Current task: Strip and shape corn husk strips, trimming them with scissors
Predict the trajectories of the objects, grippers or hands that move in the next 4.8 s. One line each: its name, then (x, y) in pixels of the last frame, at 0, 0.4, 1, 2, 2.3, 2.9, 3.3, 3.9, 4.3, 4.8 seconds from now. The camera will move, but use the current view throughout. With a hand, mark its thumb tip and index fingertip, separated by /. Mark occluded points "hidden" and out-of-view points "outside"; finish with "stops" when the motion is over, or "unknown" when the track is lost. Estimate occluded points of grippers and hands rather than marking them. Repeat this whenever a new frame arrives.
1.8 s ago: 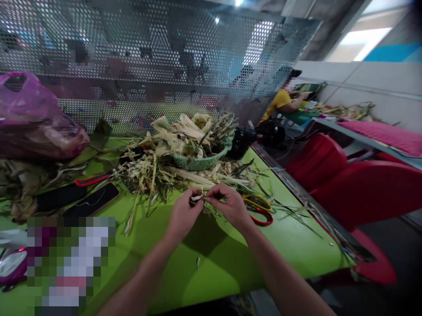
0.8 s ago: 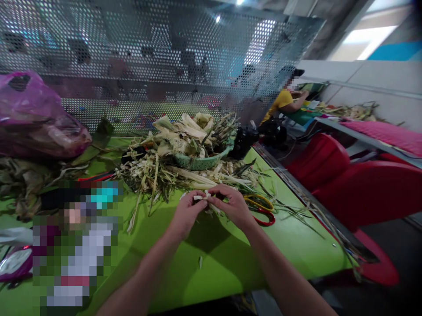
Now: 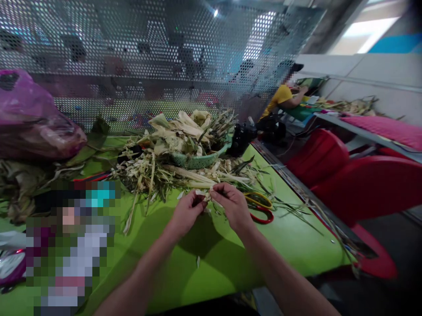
left hand: (209, 202)/(205, 202) (206, 196)/(208, 197) (208, 199)/(208, 198) (210, 200)/(212, 199) (206, 196)/(209, 201) (203, 202)/(206, 207) (206, 196)/(208, 195) (207, 200)/(206, 196) (205, 197)/(203, 193) (207, 200)/(206, 197)

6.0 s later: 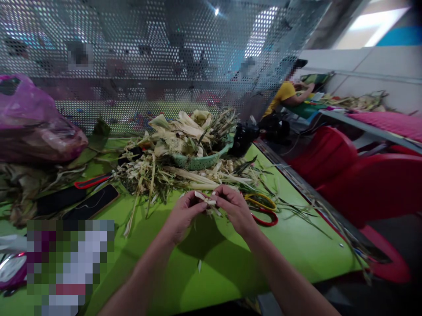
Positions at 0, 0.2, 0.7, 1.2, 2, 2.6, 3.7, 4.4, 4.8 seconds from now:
small corn husk flower: (207, 201) (206, 200) (206, 199) (203, 200) (205, 200) (205, 202) (201, 197) (201, 210) (200, 209)
left hand: (210, 204)/(209, 200) (209, 203)/(207, 199) (207, 202)/(205, 198) (205, 201)/(204, 199) (201, 196)/(201, 196) (207, 202)/(209, 196) (200, 196)/(196, 196) (200, 210)/(201, 212) (197, 203)/(199, 203)
right hand: (213, 195)/(215, 201) (212, 197)/(214, 199) (215, 194)/(212, 199) (207, 199)/(211, 201) (211, 194)/(212, 196) (208, 198)/(209, 199) (202, 203)/(203, 200) (233, 177)/(231, 176) (238, 172)/(235, 172)

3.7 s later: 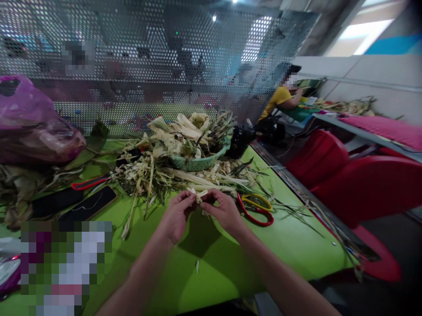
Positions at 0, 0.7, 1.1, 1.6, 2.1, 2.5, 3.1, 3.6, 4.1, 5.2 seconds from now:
small corn husk flower: (199, 197) (199, 211) (198, 210) (199, 213) stops
pale corn husk strip: hidden hidden hidden hidden (229, 168) (232, 168) (208, 188) (193, 180) (214, 183) (188, 186)
left hand: (197, 197)/(194, 197) (198, 210)/(199, 213) (195, 204)/(197, 204) (194, 201)/(197, 202) (194, 201)/(197, 201) (195, 199)/(197, 196) (194, 194)/(194, 201) (187, 188)/(188, 194) (202, 201)/(203, 202) (191, 192)/(192, 196)
right hand: (200, 203)/(201, 201) (230, 178)/(228, 177) (235, 173)/(232, 174) (228, 181)/(225, 178) (238, 170)/(235, 169) (241, 168)/(238, 170) (220, 182)/(222, 182) (230, 171)/(222, 170) (218, 180)/(216, 179) (202, 202)/(196, 200)

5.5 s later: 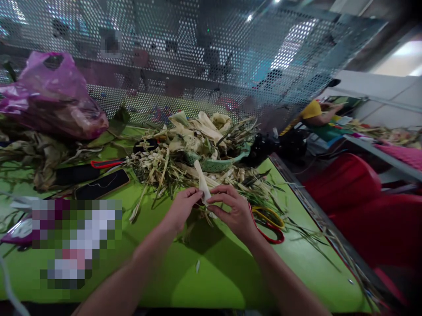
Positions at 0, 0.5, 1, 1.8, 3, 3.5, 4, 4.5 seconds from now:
left hand: (206, 193)/(208, 196) (213, 198)/(211, 195) (212, 200)/(209, 196) (211, 201)/(209, 198) (214, 201)/(209, 200) (209, 201)/(206, 199) (215, 200)/(212, 201) (211, 202)/(211, 201)

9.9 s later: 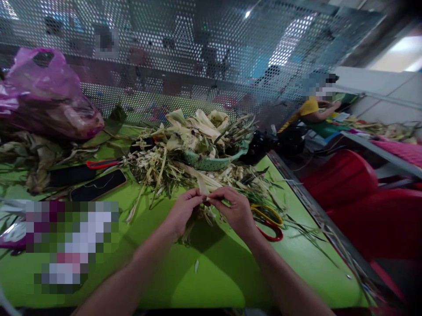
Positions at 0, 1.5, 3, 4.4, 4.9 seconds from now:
pale corn husk strip: (203, 189) (211, 198) (195, 190) (202, 194) (198, 195)
scissors with red and yellow handles: (265, 219) (265, 219) (275, 232) (236, 227) (259, 218)
left hand: (208, 198)/(207, 198) (210, 198)/(210, 201) (198, 189)/(197, 191) (205, 194)/(203, 196) (201, 190)/(200, 195)
right hand: (211, 199)/(209, 198) (213, 197)/(214, 197) (278, 246)/(267, 219) (225, 228)/(219, 211) (264, 226)/(257, 209)

